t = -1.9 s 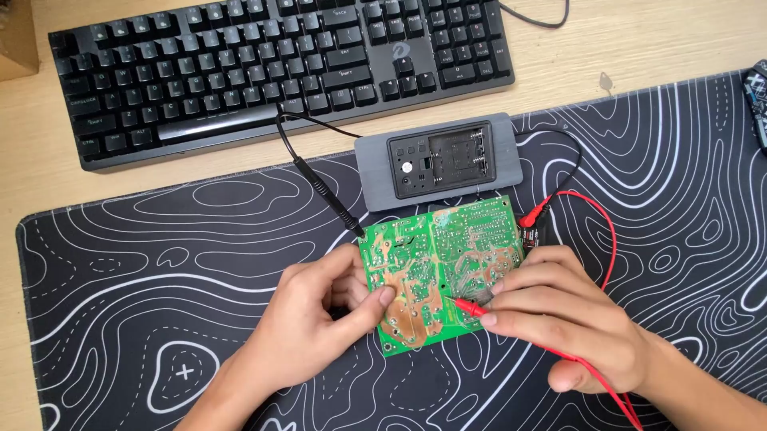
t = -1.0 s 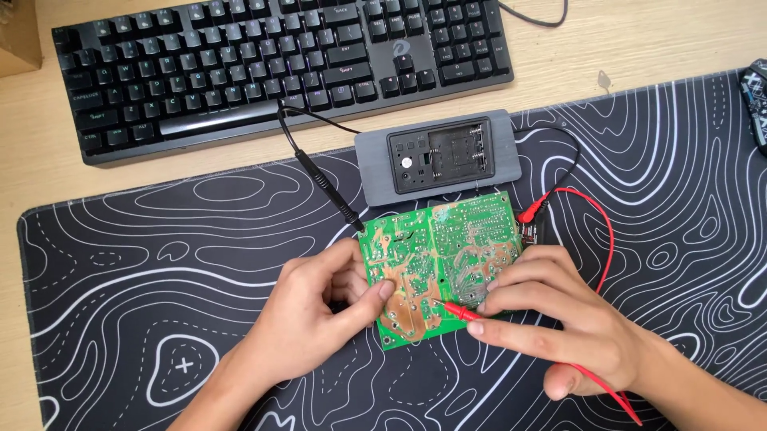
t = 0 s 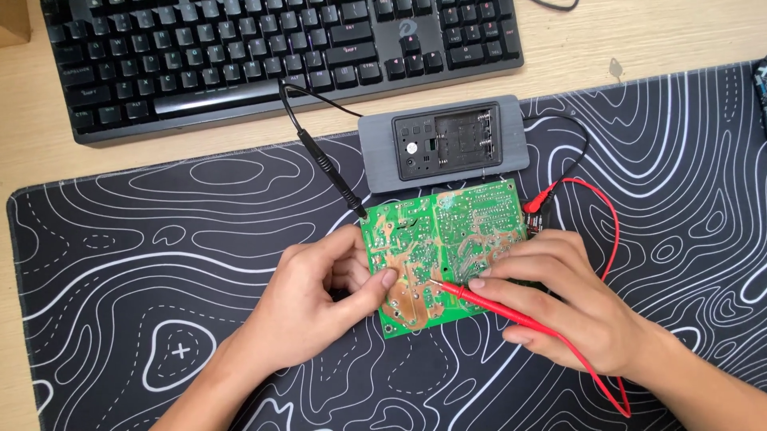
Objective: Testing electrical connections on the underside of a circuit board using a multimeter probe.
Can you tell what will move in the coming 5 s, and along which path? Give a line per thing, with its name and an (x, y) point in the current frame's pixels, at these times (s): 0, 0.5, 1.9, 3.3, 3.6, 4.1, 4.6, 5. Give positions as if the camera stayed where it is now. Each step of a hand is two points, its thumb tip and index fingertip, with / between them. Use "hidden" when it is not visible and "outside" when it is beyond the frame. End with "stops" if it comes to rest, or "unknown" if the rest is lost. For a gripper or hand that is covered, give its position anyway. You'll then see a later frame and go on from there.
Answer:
red multimeter probe: (491, 306) (441, 283) (457, 296) (471, 271) (472, 269) (465, 262) (477, 226) (488, 245)
right hand: (512, 335)/(478, 285) (443, 301)/(430, 286) (484, 325)/(452, 292) (513, 270)/(478, 266) (516, 267)/(477, 263) (508, 265)/(471, 258) (521, 236)/(484, 224) (539, 243)/(500, 239)

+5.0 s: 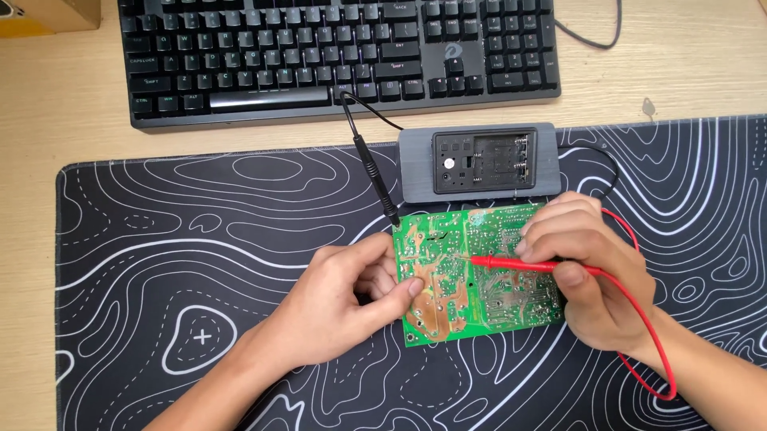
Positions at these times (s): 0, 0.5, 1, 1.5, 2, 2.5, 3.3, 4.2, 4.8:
red multimeter probe: (518, 265) (548, 279) (545, 282) (556, 287) (564, 287) (578, 278) (588, 274) (593, 276) (595, 278)
right hand: (571, 267)/(529, 260) (579, 305)/(546, 291) (508, 289)/(517, 282) (522, 268)/(507, 270) (529, 270)/(514, 271) (547, 257)/(524, 262) (558, 250)/(534, 258) (562, 249)/(537, 259) (560, 252)/(538, 266)

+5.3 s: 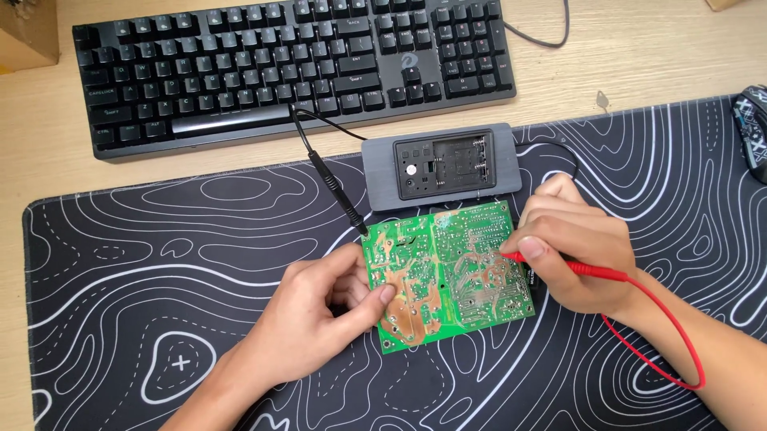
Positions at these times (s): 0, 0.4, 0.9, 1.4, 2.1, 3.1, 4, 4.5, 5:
red multimeter probe: (558, 265) (566, 254) (569, 253) (571, 252) (573, 249) (573, 262) (573, 274) (563, 289) (558, 302)
right hand: (526, 238)/(509, 259) (531, 225)/(515, 252) (536, 224)/(519, 249) (540, 221)/(524, 246) (540, 220)/(527, 244) (541, 232)/(529, 260) (536, 247)/(531, 274) (528, 265)/(523, 291) (519, 279)/(523, 302)

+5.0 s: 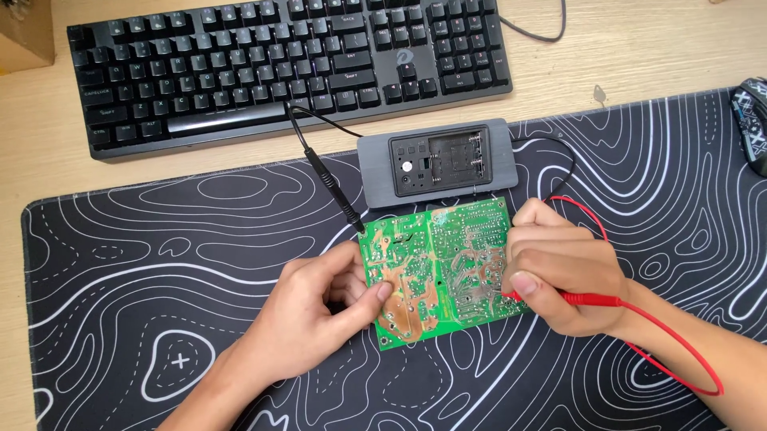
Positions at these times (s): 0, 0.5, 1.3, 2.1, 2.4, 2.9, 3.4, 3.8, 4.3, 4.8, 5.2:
red multimeter probe: (555, 297) (554, 302) (551, 307) (543, 322) (540, 324) (539, 325) (541, 322) (538, 328) (537, 327) stops
right hand: (515, 275)/(520, 297) (515, 282)/(517, 302) (511, 286)/(511, 303) (503, 306)/(508, 320) (499, 311)/(501, 323) (496, 310)/(497, 323) (500, 306)/(496, 317) (498, 318)/(494, 323) (496, 316)/(489, 322) (497, 316)/(485, 318) (492, 317)/(480, 320)

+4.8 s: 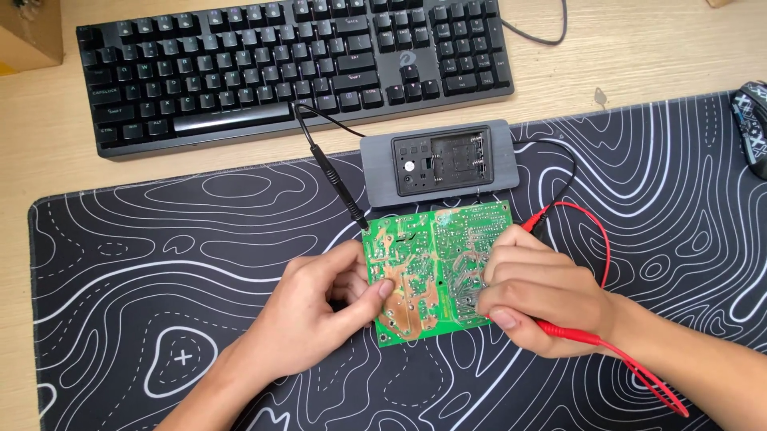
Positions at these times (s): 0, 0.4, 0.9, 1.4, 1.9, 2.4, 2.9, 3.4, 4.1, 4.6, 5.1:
red multimeter probe: (535, 324) (532, 326) (529, 323) (520, 327) (508, 337) (500, 327) (486, 322) (476, 309) (473, 310) (468, 308) (467, 296)
right hand: (498, 314)/(486, 316) (492, 315)/(481, 319) (489, 310)/(480, 315) (477, 318)/(467, 318) (464, 336)/(457, 326) (460, 332)/(451, 317) (461, 330)/(465, 320) (462, 320)/(449, 302) (456, 322)/(444, 302) (459, 320)/(441, 301) (458, 305)/(436, 286)

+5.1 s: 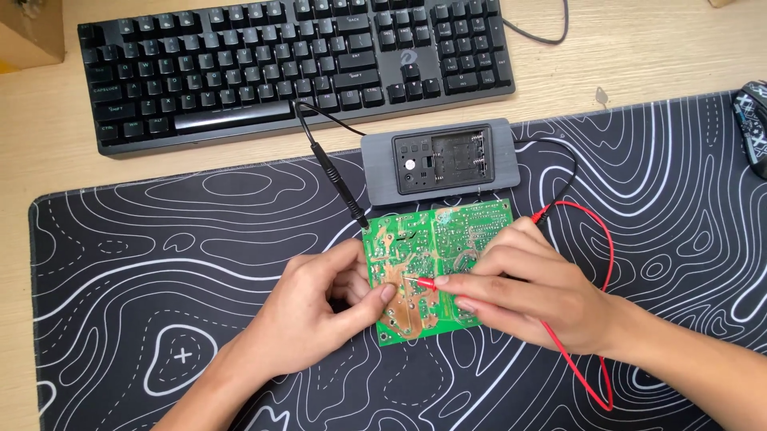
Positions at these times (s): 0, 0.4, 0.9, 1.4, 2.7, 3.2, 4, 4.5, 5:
red multimeter probe: (467, 295) (461, 303) (455, 303) (451, 317) (463, 289) (466, 294) (479, 281) (499, 274) (515, 237)
left hand: (393, 292)/(359, 298) (393, 291)/(358, 297) (394, 291)/(358, 297) (390, 292)/(357, 296) (397, 328)/(379, 335) (393, 324)/(381, 345) (396, 323)/(386, 335) (394, 326)/(372, 341) (393, 327)/(375, 337)
right hand: (459, 304)/(437, 285) (459, 312)/(433, 291) (451, 311)/(428, 290) (449, 320)/(422, 303) (459, 294)/(435, 275) (463, 302)/(439, 287) (480, 292)/(460, 274) (511, 294)/(478, 279) (526, 244)/(496, 240)

